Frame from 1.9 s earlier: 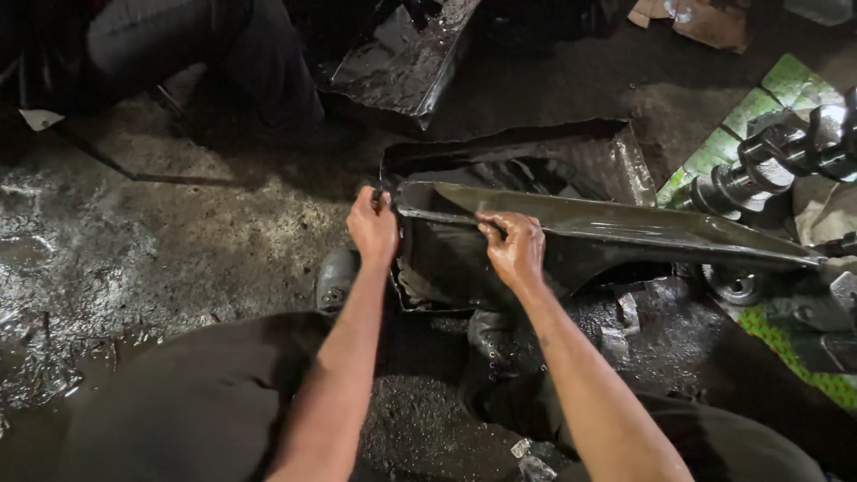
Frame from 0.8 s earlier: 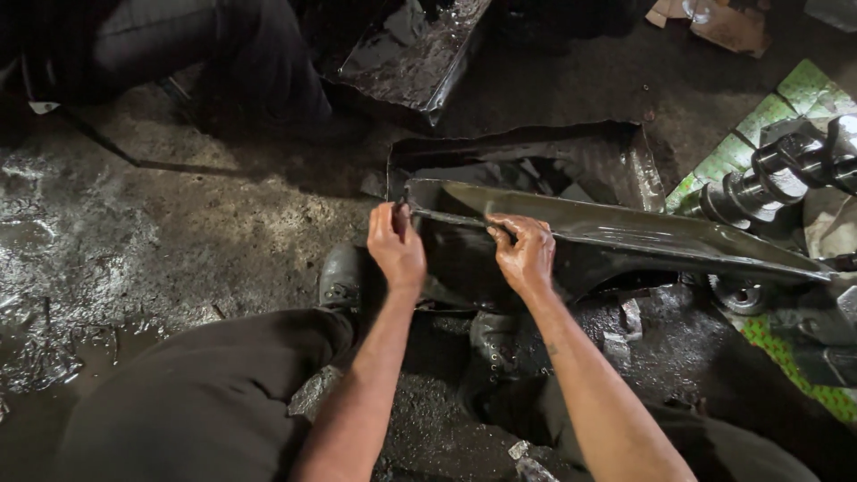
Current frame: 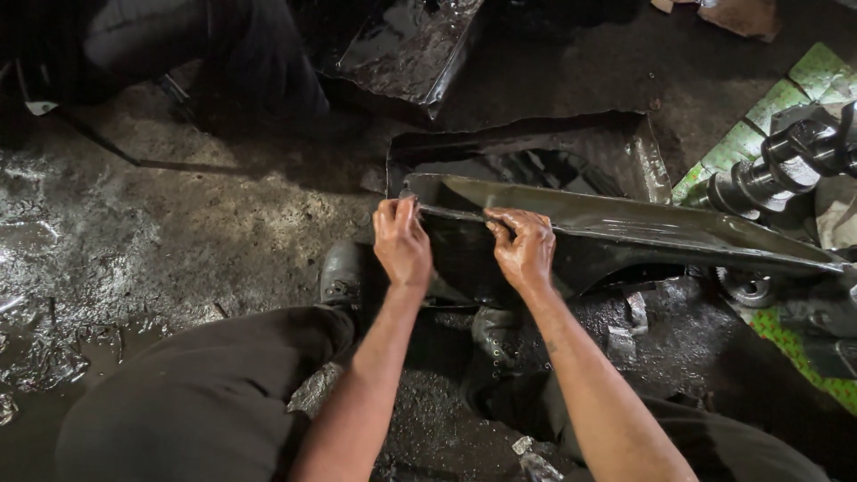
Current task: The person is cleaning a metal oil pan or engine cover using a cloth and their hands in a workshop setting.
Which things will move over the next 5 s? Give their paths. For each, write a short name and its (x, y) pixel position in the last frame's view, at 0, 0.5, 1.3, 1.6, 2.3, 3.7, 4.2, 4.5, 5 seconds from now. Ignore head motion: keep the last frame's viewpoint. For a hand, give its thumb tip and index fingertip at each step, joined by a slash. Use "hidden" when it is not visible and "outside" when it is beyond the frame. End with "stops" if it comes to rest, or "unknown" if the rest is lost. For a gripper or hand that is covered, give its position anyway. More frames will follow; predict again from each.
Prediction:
metal oil pan: (576, 238) (569, 238) (587, 253) (598, 242) (587, 250) (587, 259) (591, 252) (577, 260) (578, 260)
small U-shaped metal scraper: hidden hidden hidden hidden (538, 233) hidden hidden (746, 268) (822, 300)
left hand: (410, 209)/(414, 201) (378, 196)/(376, 194) (443, 204)/(442, 188) (471, 200)/(468, 188) (463, 210)/(464, 199) (468, 216)/(471, 207) stops
right hand: (491, 225)/(488, 212) (481, 225)/(473, 216) (601, 253)/(597, 242) (511, 250)/(505, 219) (558, 269)/(539, 232) (784, 282)/(759, 269) (811, 298)/(792, 276) (721, 282)/(708, 262) (804, 323)/(798, 295)

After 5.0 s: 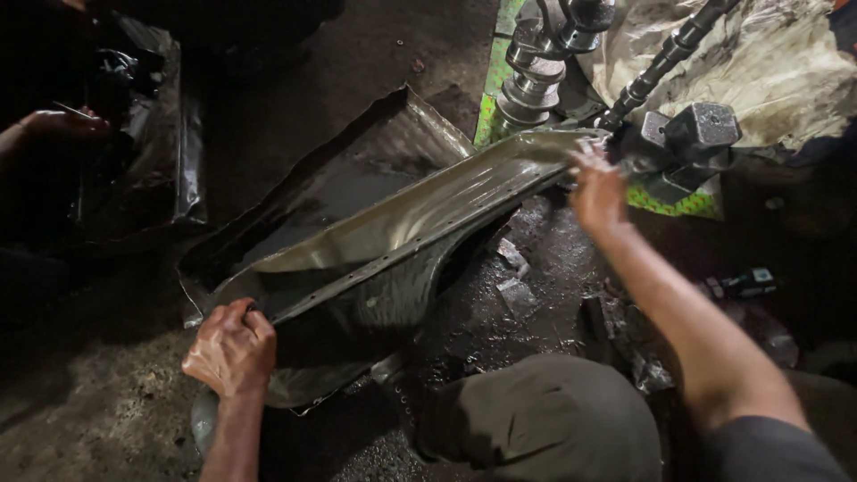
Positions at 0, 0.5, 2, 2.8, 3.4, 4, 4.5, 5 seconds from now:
metal oil pan: (388, 261) (394, 258) (388, 257) (373, 266) (367, 272) (350, 275) (357, 282) (340, 293)
small U-shaped metal scraper: (588, 150) (592, 140) hidden hidden hidden (264, 296) (246, 302) (226, 309)
left hand: (243, 312)/(247, 302) (247, 311)/(248, 301) (241, 310)/(245, 303) (235, 314)/(235, 306) (232, 315)/(229, 315) (118, 360)/(119, 347) (121, 386)/(129, 377) (111, 380)/(137, 368)
right hand: (589, 178)/(572, 157) (584, 179)/(568, 141) (538, 180)/(517, 173) (416, 262)/(380, 242) (404, 262)/(373, 250) (309, 300)/(276, 290) (275, 319)/(239, 314) (209, 350)/(165, 321)

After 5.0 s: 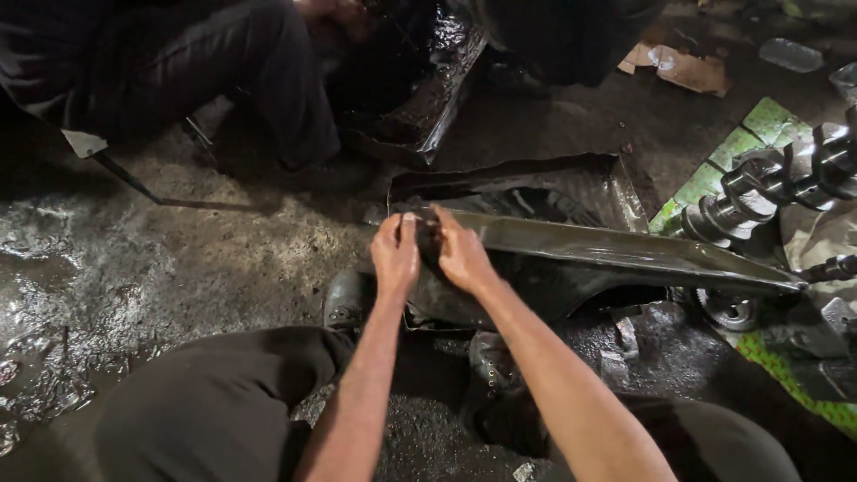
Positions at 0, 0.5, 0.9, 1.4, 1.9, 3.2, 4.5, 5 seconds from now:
metal oil pan: (562, 262) (569, 263) (562, 264) (575, 258) (583, 259) (604, 262) (585, 263) (591, 268)
small U-shaped metal scraper: (471, 225) (460, 220) (577, 255) (606, 267) (602, 255) (582, 251) (662, 272) (675, 263)
left hand: (403, 217)/(411, 222) (431, 225)/(429, 226) (457, 242)/(462, 232) (522, 252)/(535, 237) (454, 236)/(471, 227) (473, 237)/(491, 228) (456, 235)/(475, 230) (446, 239)/(464, 229)
right hand: (445, 242)/(434, 207) (458, 214)/(453, 217) (603, 245)/(594, 242) (594, 263)/(600, 259) (599, 256)/(599, 259) (573, 256)/(586, 249) (645, 269)/(642, 278) (655, 265)/(652, 275)

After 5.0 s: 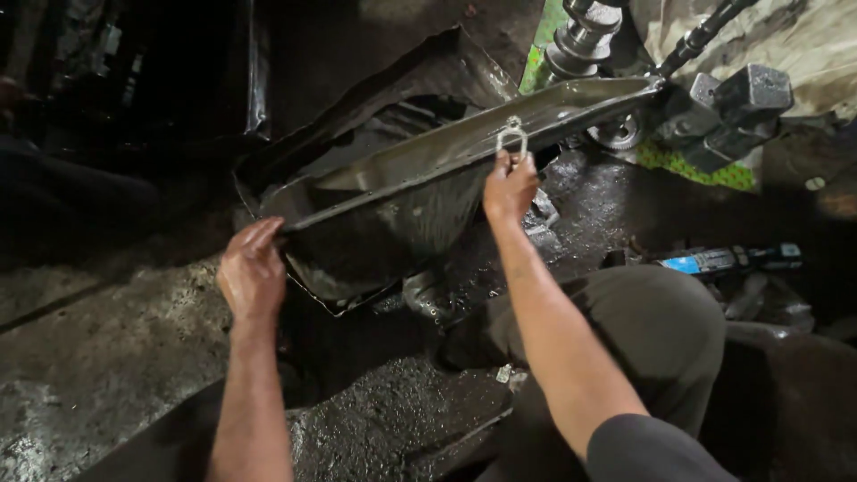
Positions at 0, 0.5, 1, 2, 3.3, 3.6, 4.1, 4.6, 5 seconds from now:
metal oil pan: (435, 187) (423, 189) (430, 186) (431, 183) (422, 183) (415, 179) (409, 187) (412, 186) (405, 189)
small U-shaped metal scraper: (513, 138) (480, 168) (444, 179) (382, 203) (360, 207) (397, 184) (359, 188) (319, 210) (300, 215)
left hand: (266, 243)/(280, 220) (263, 237)/(282, 224) (288, 226)/(304, 215) (269, 243)/(284, 222) (261, 243)/(274, 221) (251, 247)/(263, 225) (246, 254)/(249, 225) (263, 247)/(253, 226) (252, 252)/(246, 231)
right hand: (497, 150)/(500, 161) (466, 164)/(471, 172) (433, 180)/(444, 179) (386, 205)/(396, 204) (355, 214)/(367, 214) (383, 196)/(391, 204) (345, 209)/(352, 201) (312, 223)/(321, 226) (294, 231)/(303, 232)

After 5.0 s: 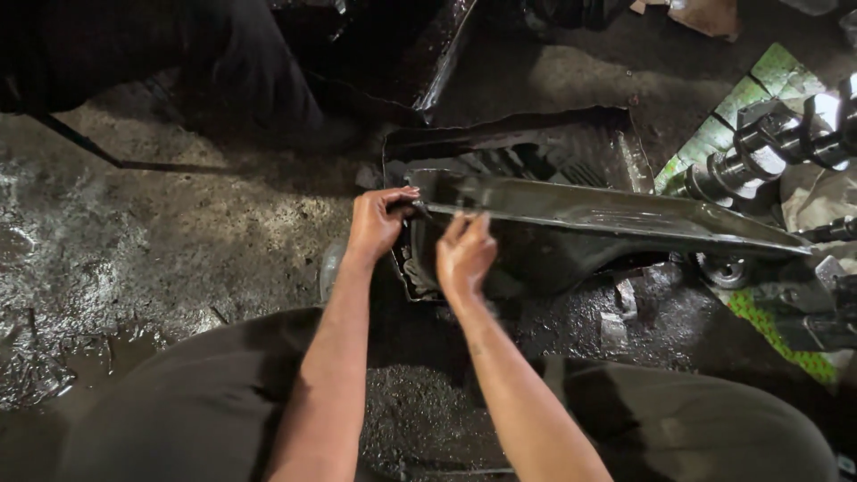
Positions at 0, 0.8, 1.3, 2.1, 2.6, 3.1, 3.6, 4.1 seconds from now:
metal oil pan: (569, 228) (562, 224) (575, 233) (594, 241) (587, 238) (595, 241) stops
small U-shaped metal scraper: (471, 202) (437, 203) (449, 194) (562, 224) (631, 242) (651, 245) (676, 239) (663, 245)
left hand: (409, 210)/(416, 191) (398, 207)/(400, 188) (405, 196)/(413, 179) (455, 223)/(472, 213) stops
right hand: (459, 212)/(464, 217) (435, 215)/(440, 222) (447, 211)/(455, 216) (556, 230)/(564, 234) (624, 241)/(629, 243) (645, 245)/(649, 248) (663, 247)/(659, 257) (651, 251)/(647, 261)

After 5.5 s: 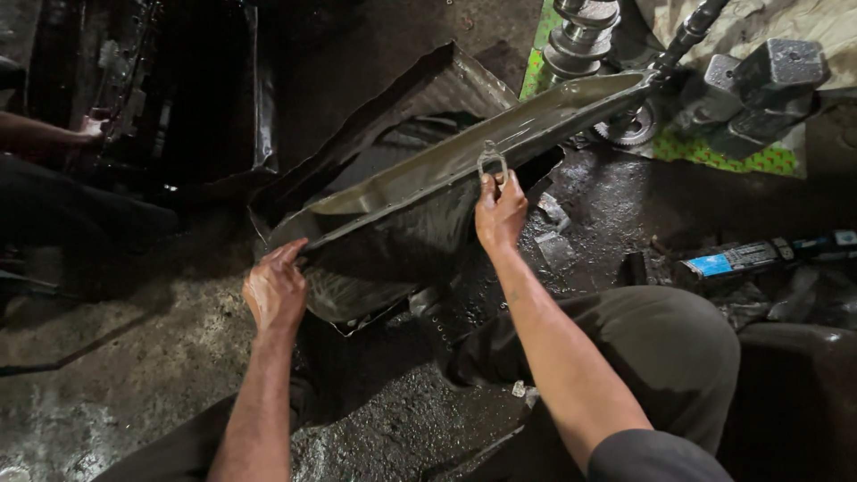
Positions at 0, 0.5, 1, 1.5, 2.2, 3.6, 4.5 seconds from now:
metal oil pan: (435, 195) (428, 192) (434, 197) (430, 196) (435, 197) (429, 192) (408, 213)
small U-shaped metal scraper: (493, 165) (483, 169) (531, 140) (549, 119) (563, 119) (534, 127) (529, 154)
right hand: (485, 177)/(492, 184) (471, 178)/(478, 181) (525, 146)/(533, 146) (548, 129)/(553, 137) (551, 129)/(553, 139) (526, 138)/(536, 139) (515, 152)/(527, 159)

